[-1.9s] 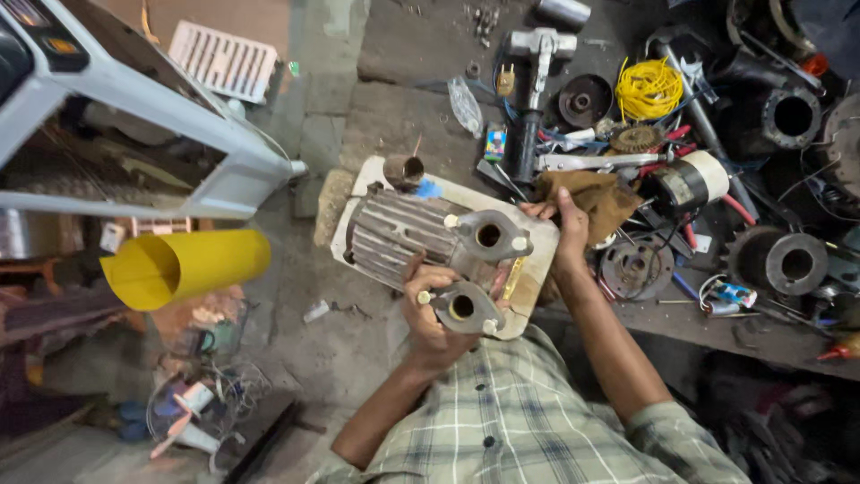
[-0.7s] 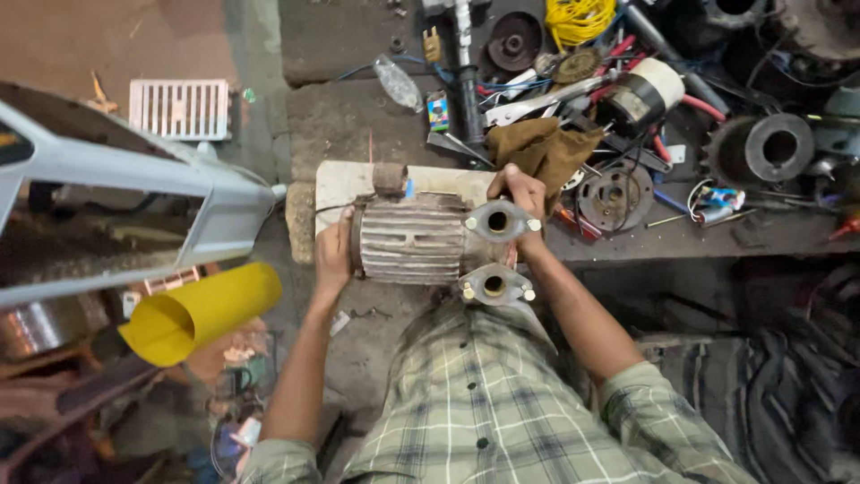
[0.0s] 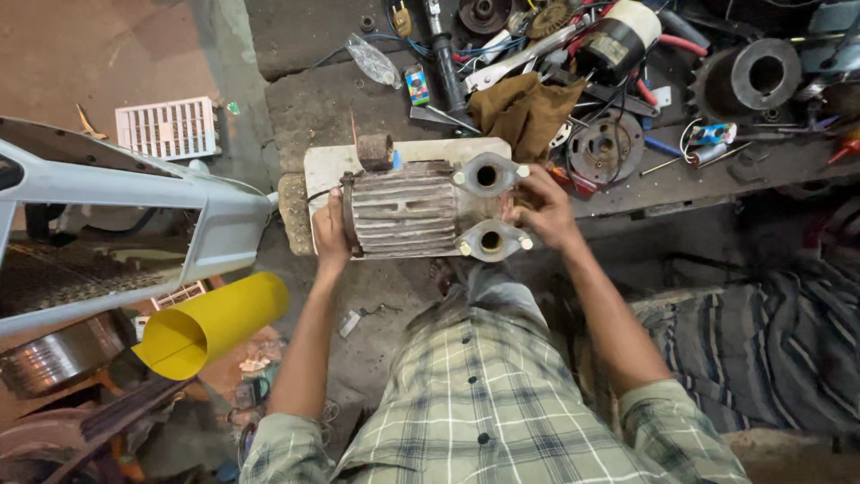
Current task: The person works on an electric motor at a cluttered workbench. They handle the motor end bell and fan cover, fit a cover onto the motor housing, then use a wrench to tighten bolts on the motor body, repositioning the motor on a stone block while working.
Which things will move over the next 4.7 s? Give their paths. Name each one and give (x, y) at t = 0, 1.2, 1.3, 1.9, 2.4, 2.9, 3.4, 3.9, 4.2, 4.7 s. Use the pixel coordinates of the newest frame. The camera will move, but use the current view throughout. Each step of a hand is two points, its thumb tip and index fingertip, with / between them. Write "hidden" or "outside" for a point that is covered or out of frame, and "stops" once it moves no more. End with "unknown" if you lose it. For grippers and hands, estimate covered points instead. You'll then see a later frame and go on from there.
silver locking pliers: (517, 60) (517, 60) (517, 60) (503, 62) (502, 53) outside (370, 249) (381, 258) (366, 272) (378, 256)
left hand: (331, 194)/(349, 227) (323, 186)/(341, 198) (325, 189)/(344, 193) (299, 189)/(310, 186) (336, 301)/(349, 307) (347, 282)/(339, 269) (373, 275)/(381, 262) (367, 285)/(380, 265) (343, 233)/(356, 225) (363, 214)/(377, 213)
right hand: (510, 215)/(508, 184) (504, 224)/(502, 174) (504, 226)/(504, 171) (500, 54)/(500, 47) (511, 64)/(516, 42) (609, 24)/(605, 20) (360, 289)/(363, 259) (370, 303)/(375, 302) (365, 311)/(371, 315) (369, 306)/(370, 306)

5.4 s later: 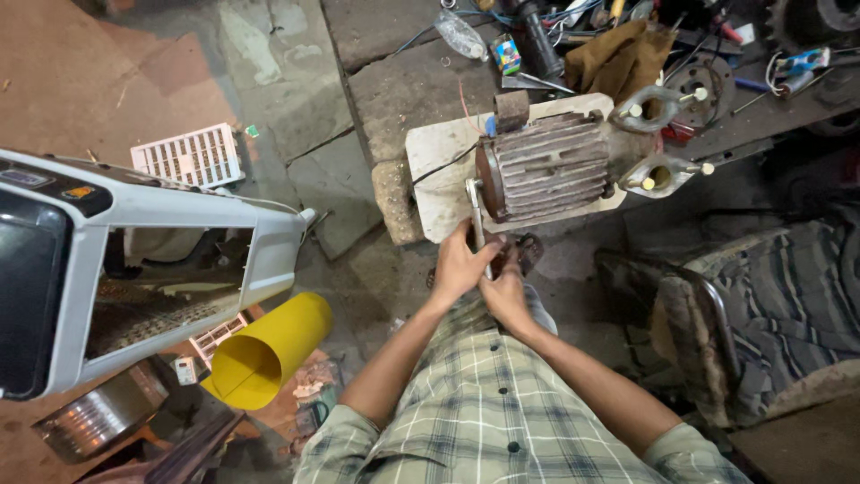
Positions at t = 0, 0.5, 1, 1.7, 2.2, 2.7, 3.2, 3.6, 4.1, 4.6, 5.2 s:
ribbed electric pump motor on a white base board: (559, 165) (559, 165) (559, 165) (559, 165) (559, 165) (559, 165) (559, 165) (559, 165) (554, 158) (574, 153) (555, 161)
silver locking pliers: (478, 229) (474, 226) (475, 224) (472, 232) (471, 231) (466, 232) (466, 233) (464, 242) (467, 226) (452, 232) (448, 233)
left hand: (500, 240)/(482, 220) (498, 228)/(483, 224) (492, 232)/(478, 228) (487, 228)/(477, 228) (486, 229)/(476, 231) (483, 228)/(474, 233) (495, 236)/(481, 234) (493, 243)/(483, 269) (485, 231)/(457, 213) (471, 234)/(455, 242) (467, 243)/(431, 227)
right hand: (476, 264)/(498, 238) (464, 268)/(468, 266) (478, 278)/(483, 265) (482, 310)/(477, 311) (480, 312)/(481, 317) (479, 311)/(486, 306) (469, 306)/(475, 288) (633, 196)/(616, 214) (632, 66)/(603, 109) (646, 70)/(602, 98) (610, 80)/(597, 112)

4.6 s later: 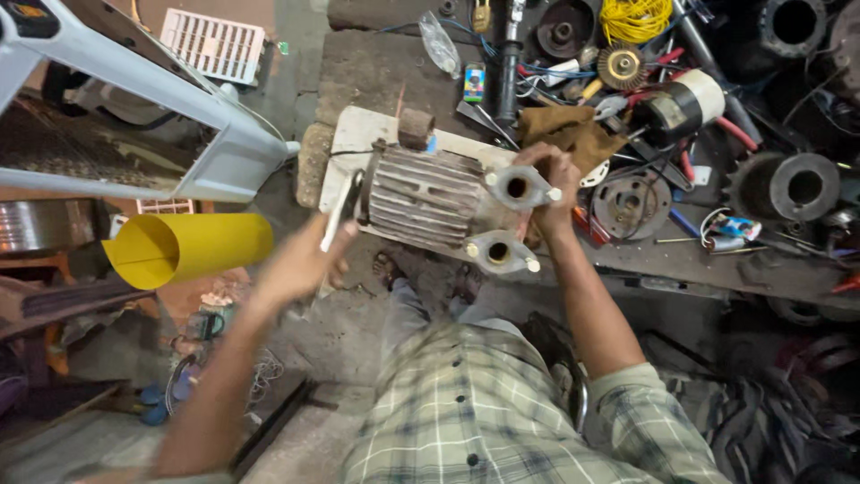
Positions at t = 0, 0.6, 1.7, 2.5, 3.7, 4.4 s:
ribbed electric pump motor on a white base board: (438, 199) (434, 200) (440, 195) (438, 195) (437, 200) (370, 197)
silver locking pliers: (337, 219) (348, 221) (332, 226) (334, 227) (351, 219) (299, 209)
left hand: (347, 229)/(342, 230) (361, 238)/(337, 208) (340, 235)/(326, 206) (347, 235)/(330, 203) (361, 239)/(343, 207) (309, 225)/(311, 212)
right hand: (561, 161)/(525, 168) (540, 156)/(522, 180) (533, 210)/(512, 159) (496, 218)/(519, 168) (523, 194)/(511, 181) (440, 191)/(446, 190)

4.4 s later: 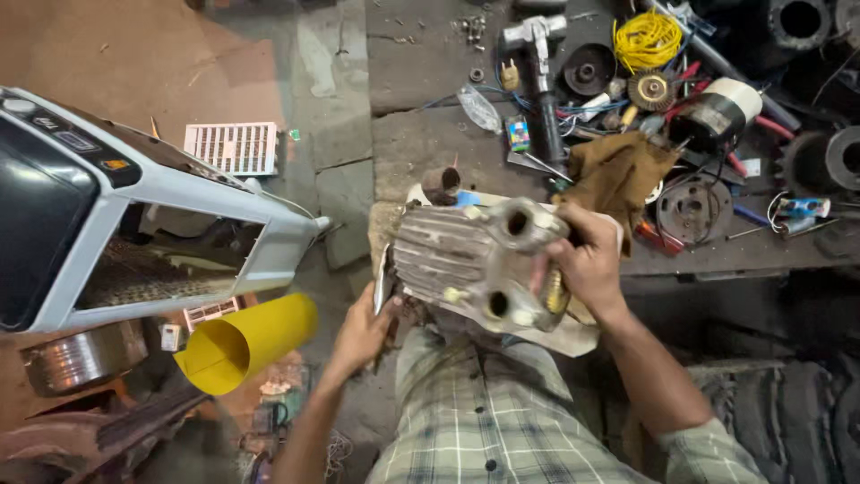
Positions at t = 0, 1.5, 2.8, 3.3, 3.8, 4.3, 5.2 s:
ribbed electric pump motor on a white base board: (470, 262) (452, 329) (397, 275) (437, 273) (453, 272) (444, 257) (425, 235)
silver locking pliers: (383, 285) (350, 282) (351, 222) (373, 225) (375, 226) (373, 226) (381, 224)
left hand: (397, 298)/(392, 285) (358, 305)/(376, 290) (348, 256)/(350, 234) (365, 249)/(369, 227) (372, 254)/(369, 223) (376, 250)/(372, 217) (379, 250)/(374, 214)
right hand: (555, 246)/(543, 240) (490, 284)/(506, 284) (358, 203)/(398, 191) (444, 213)/(459, 228) (474, 233)/(486, 234) (467, 253)/(488, 191) (409, 311)/(380, 293)

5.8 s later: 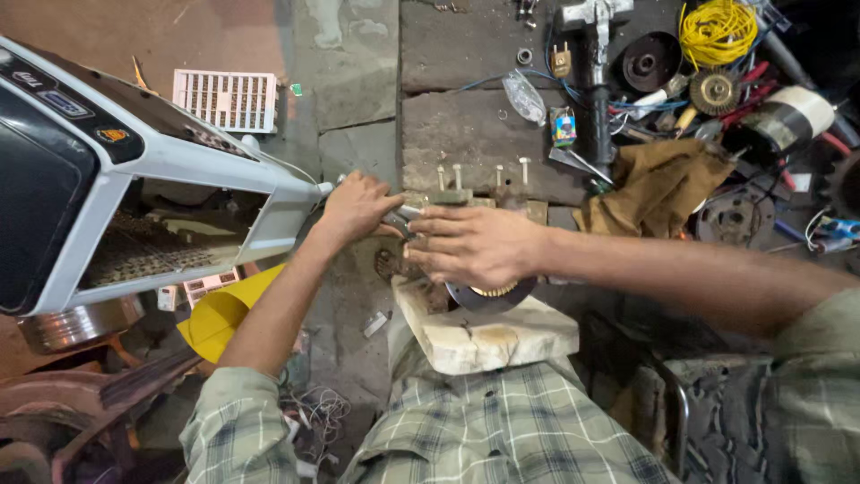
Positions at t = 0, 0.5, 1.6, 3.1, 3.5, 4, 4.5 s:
ribbed electric pump motor on a white base board: (477, 269) (473, 258) (470, 272) (479, 261) (473, 275) (488, 271) (491, 258)
silver locking pliers: (398, 214) (399, 215) (397, 216) (398, 217) (395, 216) (399, 213) (386, 193)
left hand: (395, 238)/(397, 199) (396, 242)/(397, 204) (394, 244)/(395, 205) (394, 242)/(395, 203) (392, 240)/(396, 200) (399, 235)/(401, 195) (468, 256)/(440, 187)
right hand: (435, 286)/(405, 253) (478, 316)/(428, 313) (460, 273)/(429, 234) (465, 302)/(417, 288) (449, 281)/(416, 246) (507, 245)/(488, 221) (477, 345)/(459, 338)

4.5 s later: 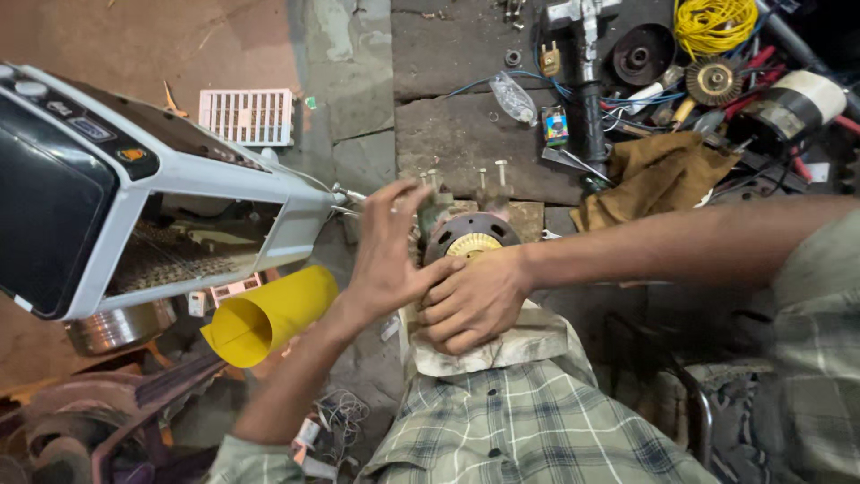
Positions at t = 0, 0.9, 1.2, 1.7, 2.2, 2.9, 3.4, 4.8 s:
left hand: (454, 258)/(421, 190) (471, 257)/(449, 200) (476, 252)/(454, 191) (432, 224)/(427, 188) (441, 318)/(420, 239) (466, 313)/(447, 257) (465, 310)/(442, 249) (451, 287)/(423, 225)
right hand: (463, 346)/(444, 340) (448, 335)/(430, 321) (442, 332)/(424, 313) (441, 319)/(417, 305) (470, 326)/(440, 320) (460, 306)/(412, 294) (462, 303)/(407, 290) (464, 320)/(408, 329)

